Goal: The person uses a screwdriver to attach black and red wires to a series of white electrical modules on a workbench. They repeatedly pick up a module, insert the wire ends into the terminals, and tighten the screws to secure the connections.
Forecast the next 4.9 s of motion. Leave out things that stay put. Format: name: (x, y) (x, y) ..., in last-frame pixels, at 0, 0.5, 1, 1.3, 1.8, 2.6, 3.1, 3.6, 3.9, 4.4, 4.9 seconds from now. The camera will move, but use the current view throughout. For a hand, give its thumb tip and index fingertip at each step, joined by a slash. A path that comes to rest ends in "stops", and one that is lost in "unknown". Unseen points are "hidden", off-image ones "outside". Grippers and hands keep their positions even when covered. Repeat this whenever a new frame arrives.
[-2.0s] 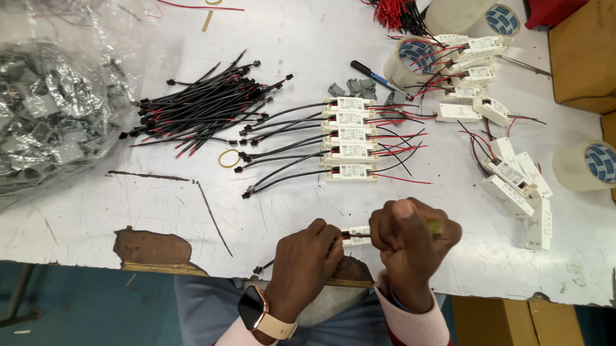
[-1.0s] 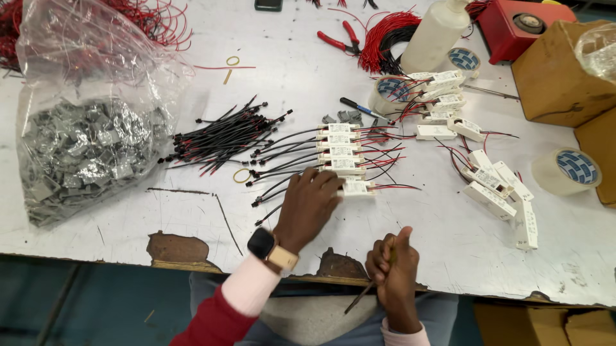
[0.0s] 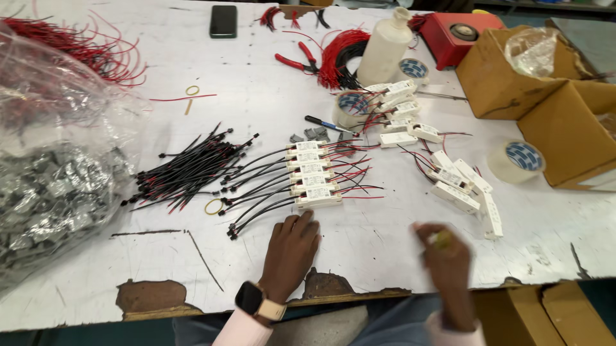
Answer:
yellow-handled screwdriver: (441, 240) (435, 225) (390, 272) (385, 258) (342, 278) (373, 264) (382, 271) (367, 278) (364, 281) (360, 290) (355, 292)
white electrical module: (455, 197) (429, 206) (376, 244) (362, 247) (303, 267) (332, 262) stops
white electrical module: (449, 179) (449, 179) (439, 203) (435, 212) stops
black connector cable: hidden hidden hidden hidden hidden hidden (205, 204) (310, 288) (306, 288) (304, 292) (298, 292)
left hand: (317, 239)/(316, 227) (324, 257)/(323, 230) (324, 255)/(323, 230) (317, 260)/(320, 243) (173, 189)/(183, 179) (196, 175)/(192, 176) (212, 197)/(209, 190) (323, 282)/(322, 276) (319, 280)/(320, 276) (315, 287)/(314, 280) (313, 287)/(308, 287)
right hand: (416, 232)/(417, 233) (417, 222)/(433, 219) (366, 268)/(378, 247) (368, 258)/(366, 235) (317, 283)/(315, 258) (348, 272)/(345, 249) (356, 277)/(355, 246) (335, 267)/(336, 265) (338, 272)/(337, 278) (335, 278)/(335, 284) (330, 286)/(327, 282)

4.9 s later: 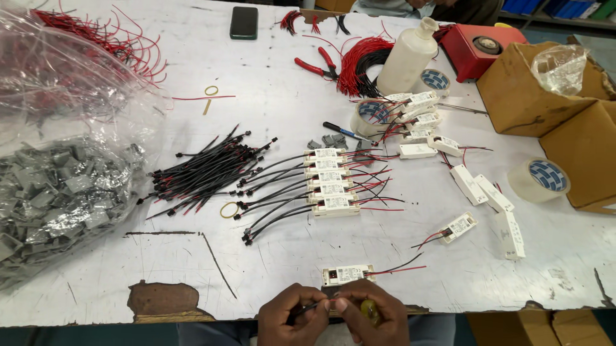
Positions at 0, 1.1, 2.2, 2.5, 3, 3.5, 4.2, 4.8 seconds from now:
yellow-handled screwdriver: (370, 310) (442, 285) (360, 261) (354, 260) (349, 258) (354, 259) (345, 258) (406, 248)
black connector cable: (310, 308) (267, 289) (273, 272) (271, 270) (268, 268) (268, 265) (268, 266) (261, 287)
left hand: (325, 303)/(320, 302) (308, 273)/(307, 259) (320, 276)/(316, 277) (324, 276)/(322, 274) (322, 278)/(318, 276) (321, 277)/(317, 276) (322, 281)/(318, 280) (325, 287)/(323, 269)
right hand: (343, 303)/(341, 298) (519, 260)/(485, 291) (399, 219)/(404, 261) (391, 221)/(395, 261) (386, 214)/(391, 259) (394, 221)/(399, 263) (382, 224)/(393, 264) (434, 239)/(432, 274)

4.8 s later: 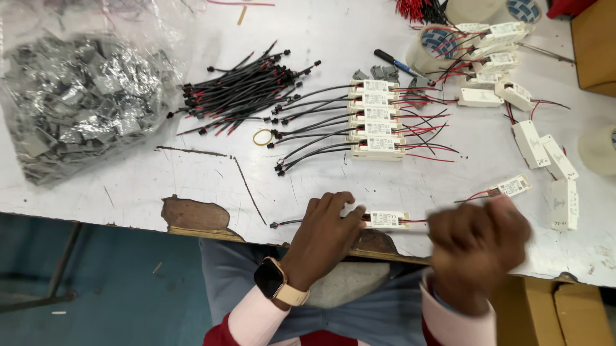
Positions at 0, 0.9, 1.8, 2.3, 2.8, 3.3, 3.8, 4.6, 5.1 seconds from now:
yellow-handled screwdriver: (460, 203) (526, 201) (434, 241) (386, 236) (378, 250) (368, 266) (446, 272) (451, 252) (417, 270)
white electrical module: (383, 220) (380, 164) (374, 164) stops
white electrical module: (509, 188) (516, 187) (413, 220) (371, 221) (385, 222) stops
black connector cable: (303, 221) (305, 167) (312, 166) stops
black connector cable: hidden hidden hidden (224, 96) (337, 274) (341, 247) (359, 232) (365, 247) (360, 241)
left hand: (361, 228)/(361, 211) (368, 172)/(370, 163) (287, 120)/(287, 114) (225, 94)/(228, 93) (363, 277)/(360, 268) (366, 252)/(359, 255) (374, 237)/(371, 228) (386, 249)/(382, 234) (379, 243)/(376, 231)
right hand: (510, 199)/(493, 235) (510, 194)/(525, 166) (420, 236)/(422, 211) (383, 244)/(370, 209) (370, 247)/(371, 229) (380, 237)/(380, 219) (411, 242)/(402, 226) (414, 227)/(403, 226) (404, 239)/(399, 246)

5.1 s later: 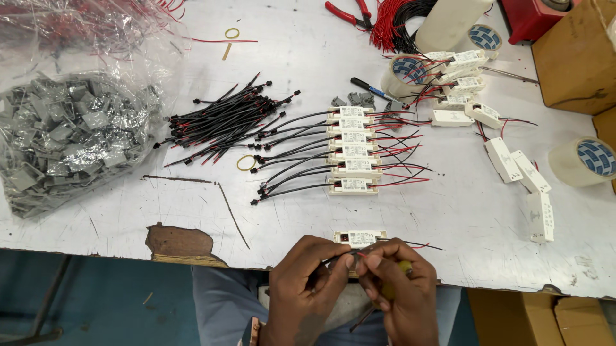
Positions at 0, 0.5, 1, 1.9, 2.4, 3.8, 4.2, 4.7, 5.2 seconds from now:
yellow-handled screwdriver: (390, 286) (413, 245) (378, 219) (368, 218) (367, 217) (366, 215) (400, 253) (386, 248) (397, 248)
white electrical module: (360, 238) (360, 238) (355, 234) (356, 237) (356, 235) (356, 236) (356, 237) (360, 182) (359, 175)
black connector cable: (332, 259) (273, 244) (277, 243) (281, 243) (283, 243) (286, 240) (284, 232) (282, 191) (293, 183)
left hand: (348, 260)/(345, 248) (329, 237)/(329, 236) (329, 238)/(327, 237) (329, 238)/(326, 238) (328, 238)/(327, 237) (330, 235)/(327, 233) (342, 260)/(341, 230) (347, 195)/(351, 175) (360, 219)/(362, 205)
right hand: (377, 256)/(372, 263) (498, 202)/(481, 243) (424, 172)/(426, 212) (419, 178)/(413, 221) (417, 180)/(412, 219) (407, 165)/(406, 204) (462, 202)/(455, 248) (363, 228)/(377, 259) (375, 227)/(384, 258)

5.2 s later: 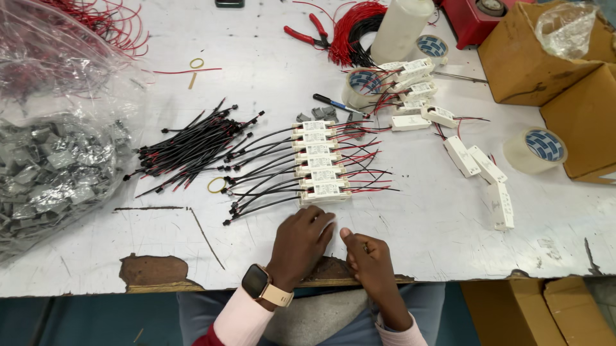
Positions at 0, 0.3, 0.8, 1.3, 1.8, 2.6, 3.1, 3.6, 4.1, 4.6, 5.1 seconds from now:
yellow-handled screwdriver: (367, 249) (454, 199) (455, 181) (403, 263) (516, 194) (415, 260) (508, 231) (451, 254) (398, 275) (375, 275) (376, 265)
white electrical module: (461, 156) (461, 156) (446, 167) (375, 239) (379, 230) (374, 221) (373, 219) (374, 223) (371, 217) (344, 221) (336, 213)
white electrical module: (486, 165) (486, 165) (486, 165) (486, 165) (474, 153) (375, 246) (376, 237) (376, 239) (372, 234) (342, 237) (333, 230)
white electrical module: (501, 206) (501, 206) (501, 206) (501, 206) (501, 206) (501, 206) (484, 210) (438, 255) (375, 250) (342, 253) (332, 246)
left hand: (329, 226)/(329, 213) (327, 237)/(331, 214) (331, 238)/(335, 216) (380, 274)/(369, 229) (363, 246)/(365, 226) (384, 265)/(372, 221) (372, 251)/(364, 217) (379, 261)/(364, 221) (381, 277)/(368, 219) (335, 272)/(336, 223) (328, 264)/(313, 215)
right hand: (344, 232)/(356, 260) (432, 186)/(440, 200) (439, 177)/(455, 179) (386, 242)/(384, 234) (471, 163)/(485, 151) (394, 246)/(387, 252) (480, 219)/(500, 213) (417, 259)/(453, 252) (384, 260)/(381, 254) (350, 267)/(360, 238) (345, 264)/(368, 221)

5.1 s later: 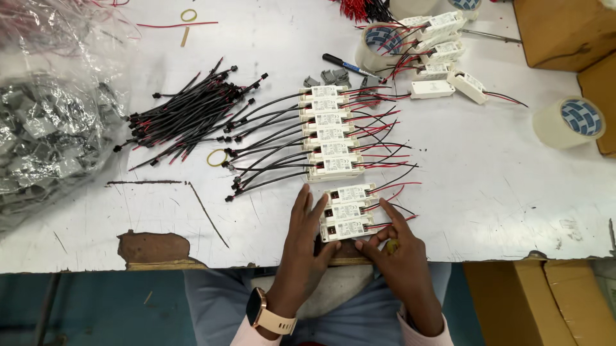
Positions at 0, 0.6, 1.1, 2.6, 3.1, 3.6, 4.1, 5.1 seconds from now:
yellow-handled screwdriver: (391, 248) (382, 233) (381, 238) (392, 252) (369, 273) (414, 207) (363, 176) (344, 166)
white electrical module: (350, 194) (345, 191) (337, 192) stops
black connector cable: hidden hidden (184, 138) (345, 235) (308, 247) (254, 220) (257, 212) (262, 209)
left hand: (341, 247)/(326, 196) (341, 237)/(329, 188) (197, 147)/(194, 134) (317, 284)/(310, 255) (328, 245)/(327, 236) (309, 202)/(306, 198) (311, 196)/(307, 194) (313, 195)/(309, 195)
right hand: (357, 246)/(383, 202) (351, 237)/(377, 186) (343, 242)/(367, 190) (364, 232)/(359, 231) (356, 237)/(350, 241) (518, 141)/(491, 197) (399, 108)/(409, 156) (372, 93)/(372, 144)

